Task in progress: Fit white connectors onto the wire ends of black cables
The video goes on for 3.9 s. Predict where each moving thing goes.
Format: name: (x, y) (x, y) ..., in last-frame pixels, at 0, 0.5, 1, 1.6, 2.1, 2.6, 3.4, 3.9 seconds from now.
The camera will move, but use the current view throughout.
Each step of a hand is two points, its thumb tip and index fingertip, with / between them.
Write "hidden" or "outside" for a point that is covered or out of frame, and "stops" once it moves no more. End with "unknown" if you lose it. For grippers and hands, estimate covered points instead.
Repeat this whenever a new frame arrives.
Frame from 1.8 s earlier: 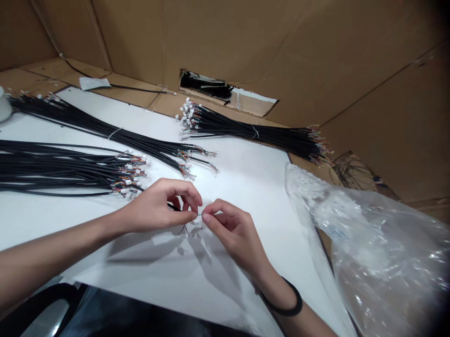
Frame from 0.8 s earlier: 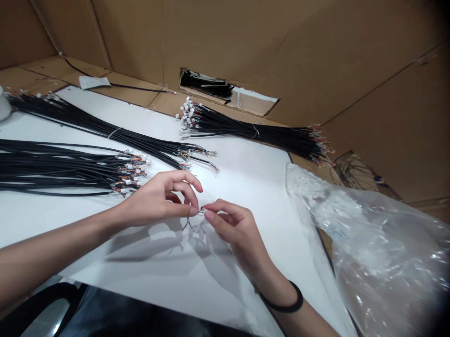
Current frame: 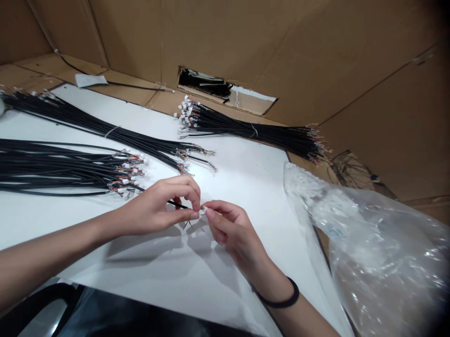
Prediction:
left hand: (200, 214)/(196, 217) (198, 219)/(192, 222) (191, 211)/(192, 215) (196, 207)/(202, 208) (196, 207)/(199, 207) (201, 212)/(192, 188) (195, 217)/(200, 193) (195, 210)/(201, 203)

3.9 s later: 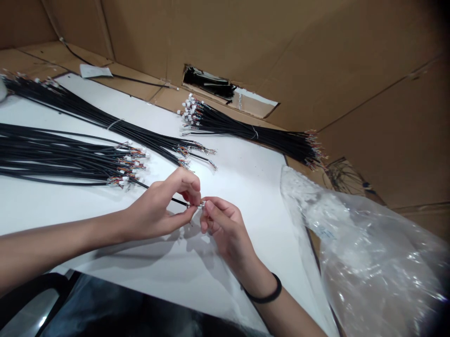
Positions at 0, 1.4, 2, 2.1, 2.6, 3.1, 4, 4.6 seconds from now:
black cable with colored wire ends: (174, 199) (169, 204) (169, 200) (168, 200) (170, 197) (170, 202) (152, 188) (169, 199)
left hand: (195, 204)/(201, 196) (202, 210)/(195, 190) (202, 211)/(191, 186) (203, 212)/(191, 184) (202, 207)/(189, 185) (200, 207)/(192, 187) (188, 210)/(204, 210) (195, 205)/(189, 188)
right hand: (205, 200)/(199, 203) (199, 202)/(196, 208) (197, 203)/(193, 206) (197, 202)/(193, 207) (201, 199)/(193, 208) (198, 204)/(198, 203) (204, 211)/(202, 219) (203, 206)/(201, 209)

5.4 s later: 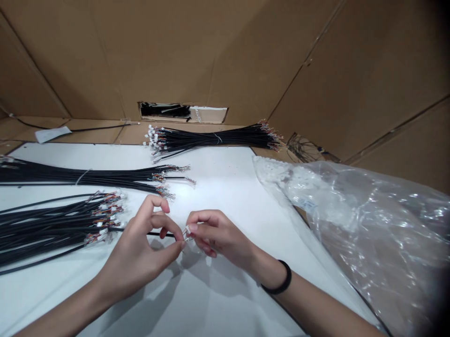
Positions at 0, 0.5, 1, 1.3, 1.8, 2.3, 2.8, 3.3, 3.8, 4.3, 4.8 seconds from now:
small white connector: (188, 230) (185, 235) (183, 237) (185, 236) (187, 234) (186, 235) (185, 239) (187, 235) (189, 241) (189, 232) (188, 233)
left hand: (181, 238)/(169, 217) (180, 237)/(162, 211) (181, 237)/(162, 213) (180, 234)/(162, 217) (177, 232)/(171, 224) (180, 232)/(170, 221) (180, 236)/(166, 224) (185, 236)/(163, 212) (191, 242)/(167, 216) (181, 235)/(177, 230) (180, 233)/(179, 230)
right hand: (187, 226)/(192, 237) (184, 232)/(191, 241) (182, 234)/(189, 242) (183, 235)/(191, 245) (182, 230)/(192, 239) (181, 233)/(192, 240) (180, 241)/(192, 244) (187, 239)/(178, 233) (187, 245)/(190, 247) (187, 232)/(192, 242) (186, 232)/(189, 242)

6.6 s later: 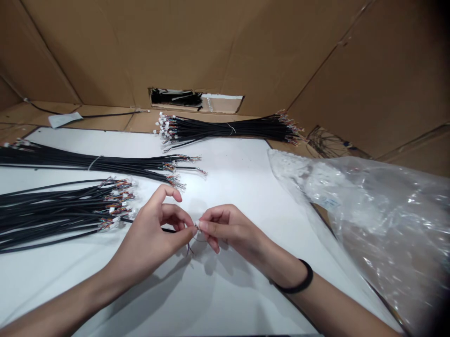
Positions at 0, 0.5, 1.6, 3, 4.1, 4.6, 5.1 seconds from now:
black cable with colored wire ends: (166, 230) (168, 229) (174, 229) (170, 226) (172, 222) stops
small white connector: (198, 225) (199, 224) (199, 222) (202, 221) (205, 218) stops
left hand: (194, 226)/(179, 203) (192, 222)/(183, 212) (187, 222)/(189, 222) (185, 224)/(194, 213) (180, 230)/(195, 219) (186, 233)/(198, 222) (186, 223)/(196, 217)
right hand: (197, 223)/(203, 234) (197, 221)/(203, 233) (196, 222)/(200, 229) (200, 219)/(202, 225) (205, 216)/(202, 213) (205, 214)/(202, 212) (204, 218)/(200, 209)

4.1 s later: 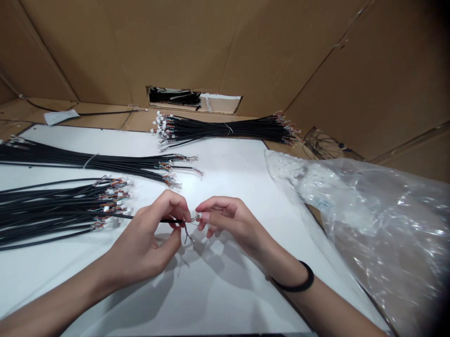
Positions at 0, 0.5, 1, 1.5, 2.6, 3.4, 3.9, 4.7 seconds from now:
left hand: (174, 229)/(188, 219) (179, 232)/(191, 221) (180, 223)/(189, 217) (183, 222)/(190, 213) (190, 225)/(190, 218) (185, 221)/(193, 222) (183, 222)/(195, 219) (181, 227)/(191, 212)
right hand: (198, 215)/(196, 213) (199, 214)/(197, 212) (198, 218)/(195, 209) (184, 247)/(186, 211) (189, 227)/(190, 213) (197, 212)/(201, 226) (197, 214)/(199, 228) (196, 218)/(198, 229)

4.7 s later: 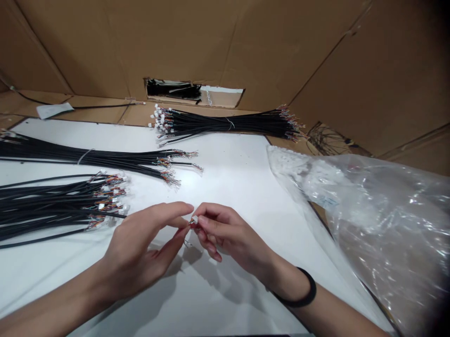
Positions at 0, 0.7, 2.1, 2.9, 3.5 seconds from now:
left hand: (179, 226)/(190, 211) (181, 226)/(195, 215) (177, 223)/(189, 199) (177, 220)/(186, 196) (178, 221)/(186, 197)
right hand: (194, 217)/(197, 228) (193, 219)/(195, 232) (198, 207)/(199, 224) (195, 220)/(200, 227) (197, 216)/(197, 224)

